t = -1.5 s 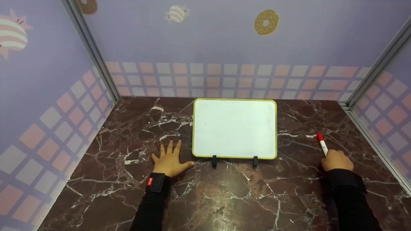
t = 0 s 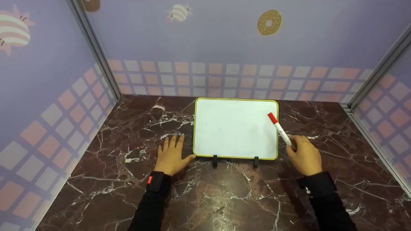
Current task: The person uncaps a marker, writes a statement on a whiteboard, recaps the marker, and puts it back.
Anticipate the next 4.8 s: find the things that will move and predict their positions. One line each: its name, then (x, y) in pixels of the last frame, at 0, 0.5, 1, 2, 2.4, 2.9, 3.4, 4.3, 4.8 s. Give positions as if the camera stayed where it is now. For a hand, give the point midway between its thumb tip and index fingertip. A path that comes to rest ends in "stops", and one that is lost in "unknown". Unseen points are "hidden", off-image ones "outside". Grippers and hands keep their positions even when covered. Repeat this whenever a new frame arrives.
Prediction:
white marker with red end: (283, 133) (259, 138) (247, 145) (239, 158) (241, 159) (241, 158) (241, 155) stops
red marker cap: (272, 118) (245, 126) (231, 137) (222, 154) (224, 156) (223, 155) stops
left hand: (187, 142) (198, 140) (212, 143) (222, 152) stops
right hand: (286, 139) (266, 143) (256, 148) (241, 158) (237, 158) (238, 157) (240, 154) stops

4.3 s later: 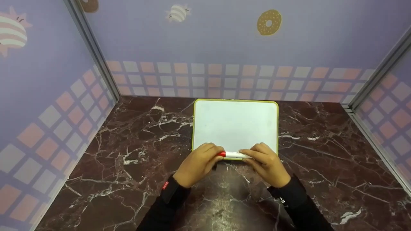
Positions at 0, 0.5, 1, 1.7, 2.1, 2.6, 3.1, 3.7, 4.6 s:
white marker with red end: (241, 155) (241, 155) (310, 125) (292, 132) (288, 133) (278, 135) (269, 138) (252, 142) (244, 153)
red marker cap: (222, 154) (222, 155) (150, 129) (163, 148) (160, 156) hidden hidden (158, 158) (158, 158)
left hand: (222, 152) (222, 154) (154, 127) (164, 146) (159, 153) (159, 145) (177, 130) (221, 142) (227, 148)
right hand: (239, 153) (240, 153) (307, 128) (292, 131) (288, 133) (278, 136) (269, 140) (251, 143) (236, 150)

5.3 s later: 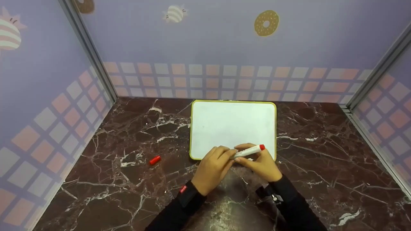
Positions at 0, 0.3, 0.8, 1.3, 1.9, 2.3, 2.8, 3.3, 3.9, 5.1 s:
white marker with red end: (247, 152) (249, 158) (250, 156) (260, 151) (266, 148) (266, 147) (251, 132) (225, 125) (217, 123) (215, 123)
left hand: (233, 153) (236, 155) (232, 153) (202, 134) (190, 133) stops
right hand: (234, 151) (230, 156) (233, 154) (244, 146) (249, 144) (249, 142) (235, 128) (211, 121) (204, 119) (203, 119)

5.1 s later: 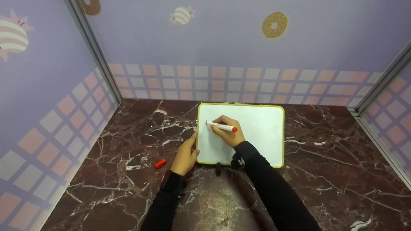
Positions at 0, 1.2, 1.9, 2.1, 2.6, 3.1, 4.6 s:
white marker with red end: (222, 126) (222, 139) (223, 133) (223, 133) (223, 132) (226, 131) (230, 127)
right hand: (210, 123) (210, 136) (211, 128) (210, 128) (210, 128) (213, 128) (218, 122)

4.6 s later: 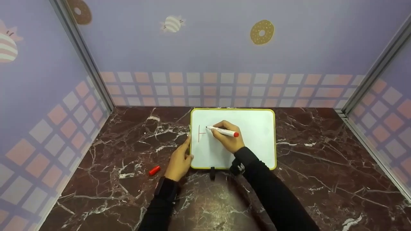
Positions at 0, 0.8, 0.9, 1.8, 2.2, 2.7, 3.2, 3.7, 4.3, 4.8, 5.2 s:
white marker with red end: (223, 131) (222, 131) (222, 132) (222, 140) (223, 143) (226, 141) (226, 137) (224, 138) (227, 138) stops
right hand: (210, 127) (210, 127) (210, 128) (210, 136) (210, 139) (212, 136) (213, 133) (212, 133) (214, 133) stops

